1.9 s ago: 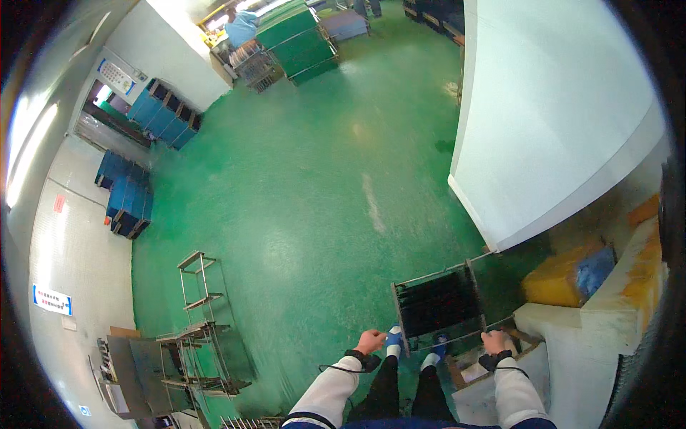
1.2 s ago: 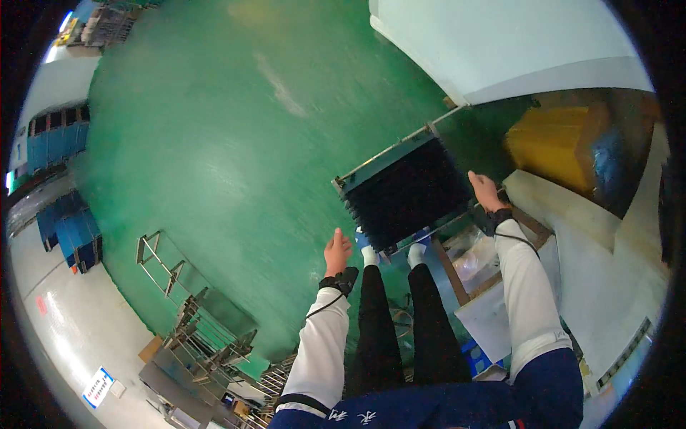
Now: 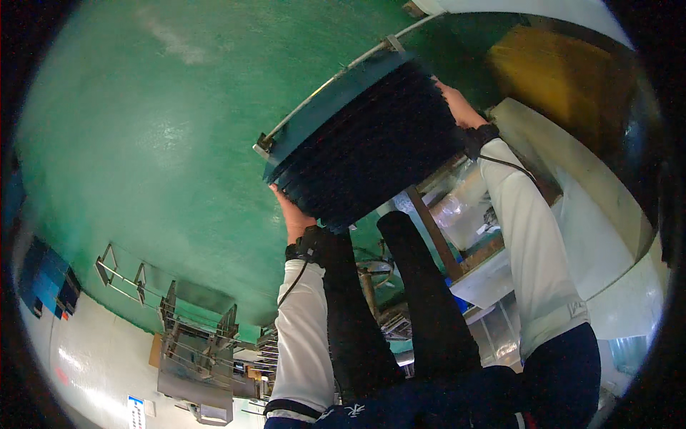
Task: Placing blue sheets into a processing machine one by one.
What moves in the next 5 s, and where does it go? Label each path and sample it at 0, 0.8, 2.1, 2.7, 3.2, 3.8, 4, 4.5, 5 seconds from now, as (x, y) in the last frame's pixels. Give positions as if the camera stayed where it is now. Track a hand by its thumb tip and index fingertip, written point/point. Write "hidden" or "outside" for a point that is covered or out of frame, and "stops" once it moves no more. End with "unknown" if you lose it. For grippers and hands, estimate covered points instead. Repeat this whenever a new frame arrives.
metal rack of blue sheets: (362, 139) (372, 146) (389, 318) outside outside outside outside stops
left hand: (271, 183)/(296, 170) (273, 174)/(296, 164) (226, 320)/(254, 294) outside/(360, 422) unknown
right hand: (434, 78)/(426, 85) (439, 102)/(432, 88) (481, 281)/(460, 276) (499, 384)/(483, 369) outside/(498, 428) (516, 428)/(502, 421) outside/(511, 428) outside outside

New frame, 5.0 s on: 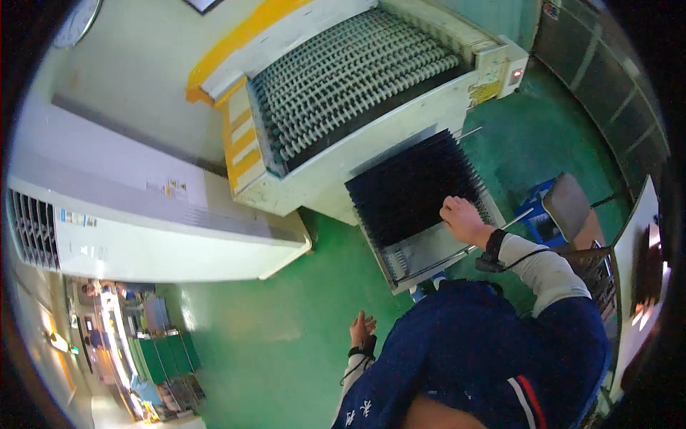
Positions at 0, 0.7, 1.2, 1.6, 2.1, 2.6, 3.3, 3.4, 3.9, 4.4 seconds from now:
blue sheet: hidden hidden hidden hidden (396, 183) (402, 193) (383, 102) (376, 96) (351, 68) (338, 62)
left hand: (361, 312)/(365, 314) (358, 308)/(362, 309) (374, 302)/(374, 299) (373, 286)/(378, 287) (394, 264)/(394, 266) (389, 251)/(377, 256) (417, 238)/(407, 231) (422, 242)/(413, 235) (424, 241)/(424, 236) (420, 238)/(421, 238)
right hand: (448, 224)/(446, 218) (439, 224)/(441, 222) (439, 220)/(441, 218) (440, 224)/(443, 221) (454, 157)/(453, 159) (449, 167)/(447, 167) (442, 73)/(435, 81) (433, 76)/(426, 79) (375, 87)/(367, 87) (368, 86)/(362, 73)

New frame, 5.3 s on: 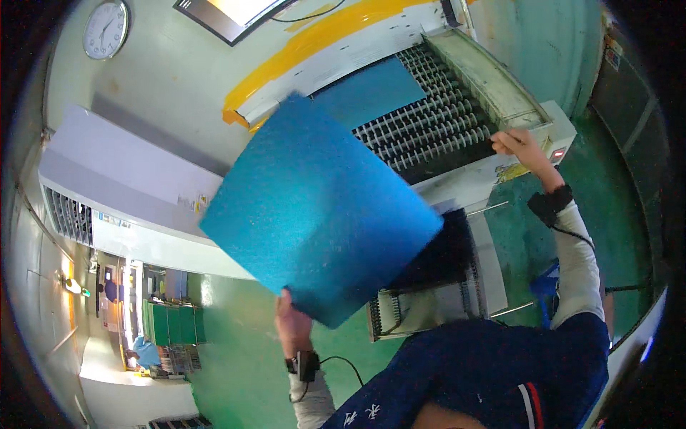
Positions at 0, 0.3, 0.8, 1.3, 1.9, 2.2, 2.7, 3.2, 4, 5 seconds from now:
blue sheet: (318, 212) (389, 211) (415, 174) (426, 145) (455, 130) (457, 128) (469, 86) stops
left hand: (288, 291)/(292, 283) (367, 270)/(367, 265) (388, 231)/(391, 231) (387, 209)/(392, 211) (385, 199)/(392, 203) (385, 199)/(392, 204) (396, 285)/(395, 282) (396, 299)/(394, 291) stops
right hand: (501, 136)/(498, 143) (528, 176)/(523, 181) (553, 188)/(550, 192) (559, 176)/(555, 185) (557, 168)/(548, 177) stops

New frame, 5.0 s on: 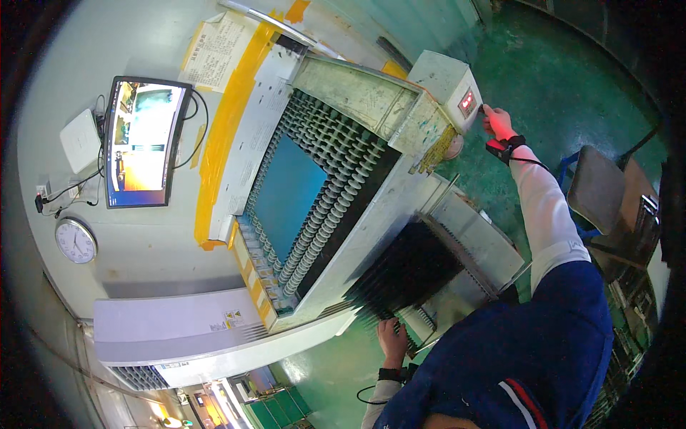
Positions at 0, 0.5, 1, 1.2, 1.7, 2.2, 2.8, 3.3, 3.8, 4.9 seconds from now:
blue sheet: hidden hidden hidden hidden hidden (423, 295) (338, 312) (297, 282) (320, 248) (314, 219)
left hand: (403, 326)/(397, 319) (405, 327)/(399, 321) (407, 328)/(402, 321) (410, 326)/(404, 317) (411, 319)/(408, 316) (413, 319)/(411, 317) (308, 368)/(305, 363) (296, 341)/(300, 328) (317, 297)/(323, 290) (327, 264)/(339, 269)

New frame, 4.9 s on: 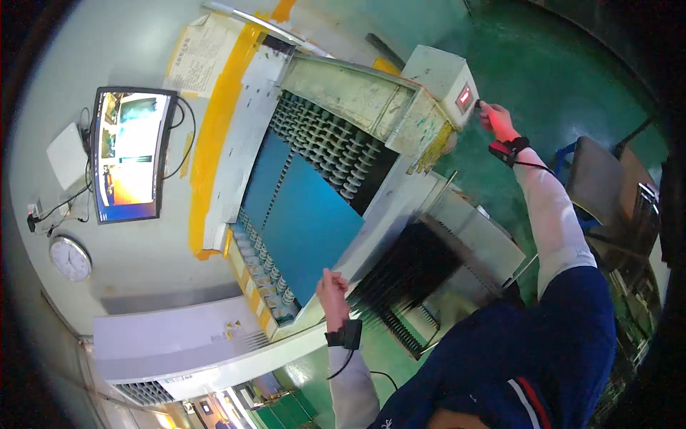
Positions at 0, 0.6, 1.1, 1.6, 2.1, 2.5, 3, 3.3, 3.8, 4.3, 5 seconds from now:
blue sheet: (309, 225) (306, 221) (301, 218) (289, 216) stops
left hand: (325, 271)/(337, 276) (336, 262)/(322, 254) (334, 259)/(319, 252) (374, 299)/(366, 293) (407, 317)/(385, 305) (411, 315)/(384, 304) (413, 314)/(385, 304) (411, 332)/(389, 323) (436, 365)/(437, 364) (509, 359)/(510, 357) (530, 357)/(530, 356)
right hand: (482, 103)/(482, 108) (478, 100)/(479, 105) (477, 101)/(478, 105) (479, 131)/(482, 137) (433, 219)/(436, 220) (426, 308)/(416, 301) (430, 299)/(417, 292) (432, 292)/(419, 287) (431, 281)/(425, 276) (420, 289)/(415, 279) (416, 291)/(410, 281)

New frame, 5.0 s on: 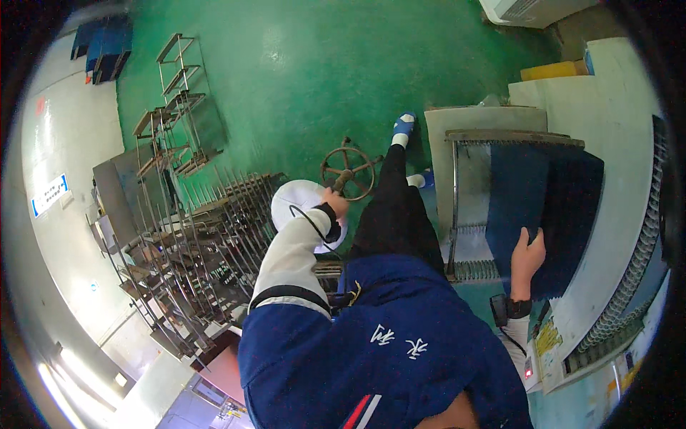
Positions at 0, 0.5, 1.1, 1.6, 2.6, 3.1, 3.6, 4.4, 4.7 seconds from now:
white round stool with metal base: (307, 214) (324, 211) (331, 214) (320, 204) (332, 225) (341, 211) (335, 206) hidden hidden
left hand: (335, 208)/(335, 206) (364, 212)/(363, 210) (368, 203)/(368, 196) (340, 175)/(345, 170) (351, 228)/(347, 225) (364, 217)/(369, 215) (343, 204)/(350, 210) (374, 172)/(383, 168) (370, 152)/(378, 150)
right hand: (527, 228)/(537, 226) (525, 228)/(535, 226) (525, 226)/(534, 224) (526, 220)/(535, 223) (522, 247)/(524, 252) (518, 246)/(521, 257) (515, 244)/(521, 255) (519, 232)/(530, 238) (523, 220)/(532, 227)

